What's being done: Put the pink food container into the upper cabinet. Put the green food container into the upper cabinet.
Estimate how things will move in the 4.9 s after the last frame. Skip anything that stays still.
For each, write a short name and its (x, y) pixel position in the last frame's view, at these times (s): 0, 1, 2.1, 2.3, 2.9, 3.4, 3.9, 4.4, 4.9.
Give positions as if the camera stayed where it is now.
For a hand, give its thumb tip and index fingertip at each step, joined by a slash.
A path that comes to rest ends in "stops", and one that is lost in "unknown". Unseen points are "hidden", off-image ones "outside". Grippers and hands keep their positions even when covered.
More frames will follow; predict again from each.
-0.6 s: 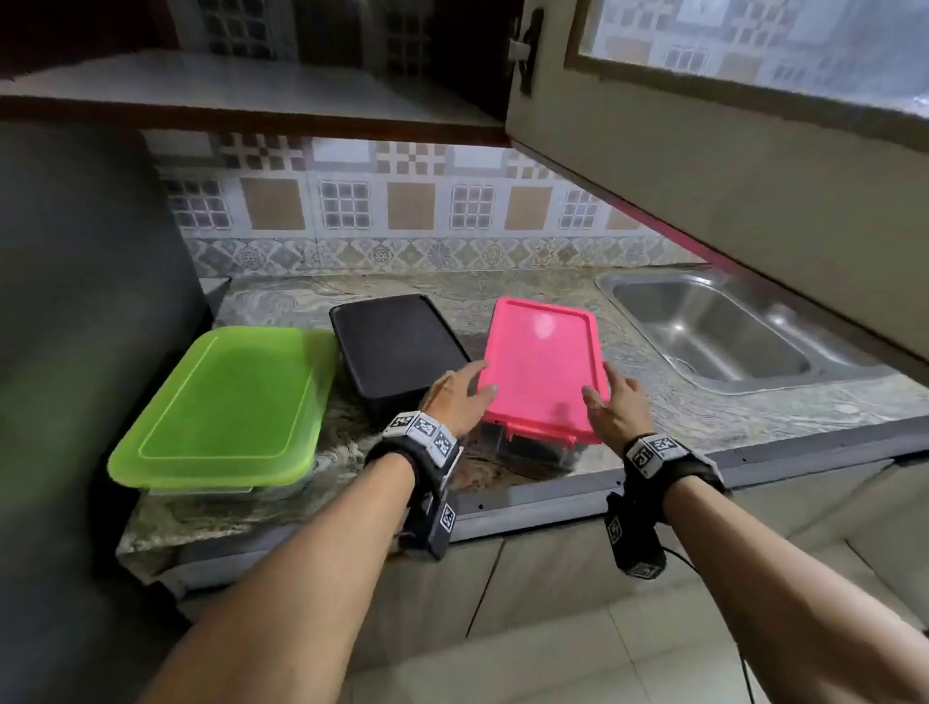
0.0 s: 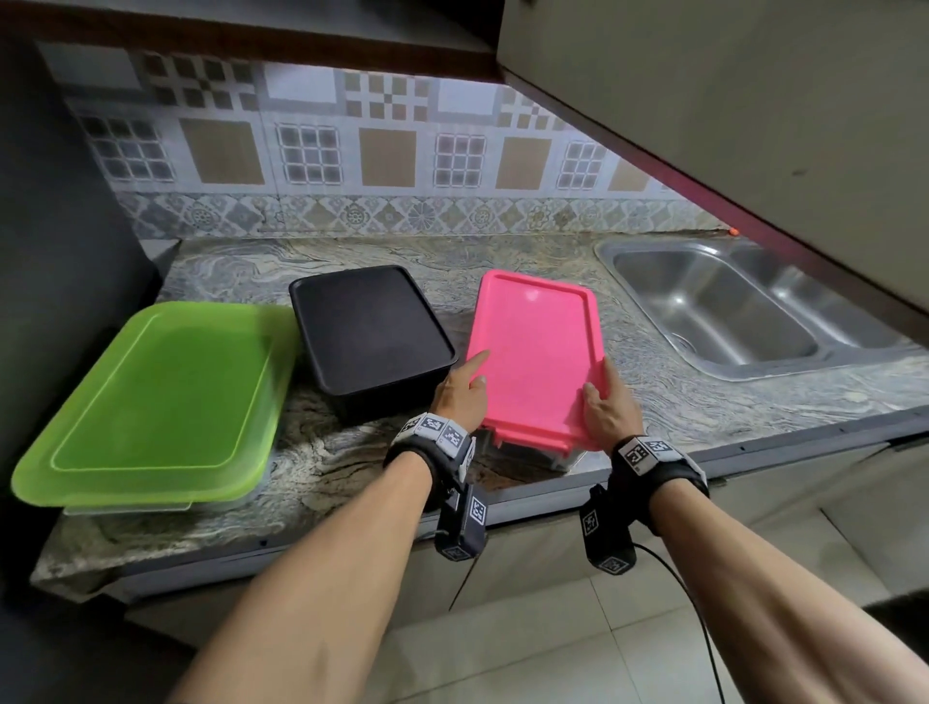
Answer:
clear container with pink lid: (534, 366) (392, 361) outside outside outside outside stops
clear container with green lid: (167, 405) (167, 405) (167, 405) (167, 405) (167, 405) (167, 405) (180, 399) (151, 423) (30, 416)
left hand: (481, 380)/(490, 354) (153, 496)/(194, 395) outside outside outside outside (96, 437)/(67, 409) (42, 475)/(21, 461) outside
right hand: (587, 380)/(591, 362) (539, 474)/(514, 416) outside outside outside outside (218, 430)/(280, 405) (222, 436)/(271, 421) (216, 442)/(308, 383)

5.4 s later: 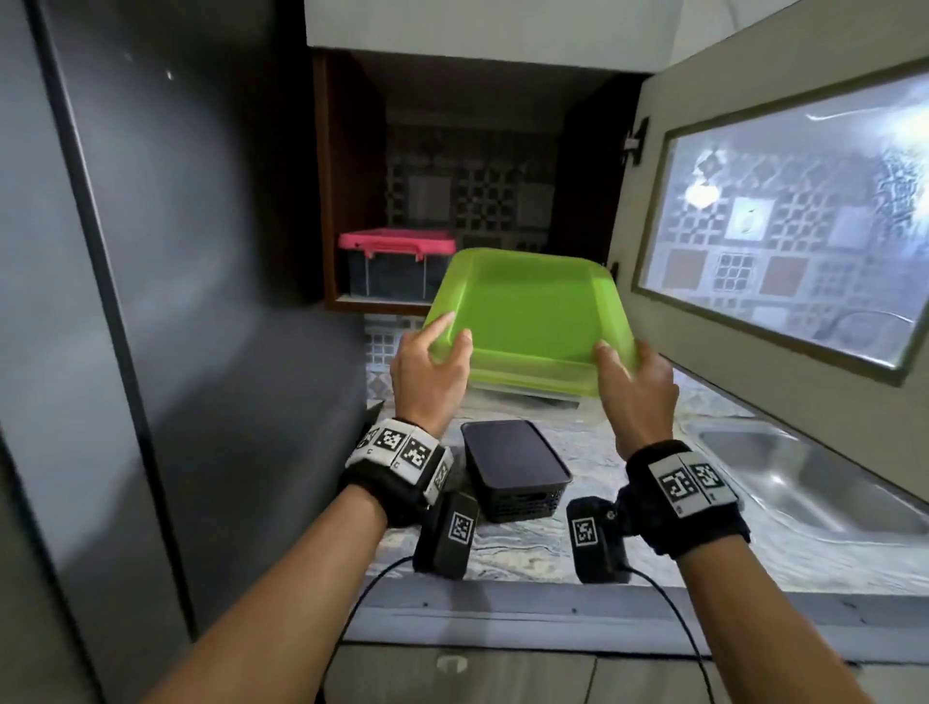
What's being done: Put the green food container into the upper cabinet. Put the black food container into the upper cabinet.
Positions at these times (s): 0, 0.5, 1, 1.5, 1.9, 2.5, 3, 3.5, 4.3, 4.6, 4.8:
clear container with green lid: (530, 321) (528, 284) (519, 275) (519, 270) (509, 273) stops
black lidded basket container: (514, 466) (514, 466) (514, 466) (514, 466) (514, 466) (512, 453) (497, 451) (463, 422) (439, 188) (429, 182) (424, 187)
left hand: (467, 331)/(454, 311) (488, 274)/(470, 272) (504, 283)/(475, 264) (493, 290)/(502, 263) (495, 329)/(481, 293) (495, 459)/(469, 445) (470, 465)/(456, 441) (412, 420)/(390, 390) (379, 148)/(361, 145) (379, 127)/(353, 147) (381, 129)/(354, 152)
right hand: (600, 339)/(607, 339) (591, 282)/(591, 294) (571, 284)/(584, 264) (537, 303)/(546, 272) (547, 334)/(559, 303) (548, 447)/(552, 436) (546, 460)/(539, 439) (540, 415)/(529, 391) (491, 166)/(492, 173) (470, 152)/(468, 166) (461, 147)/(466, 162)

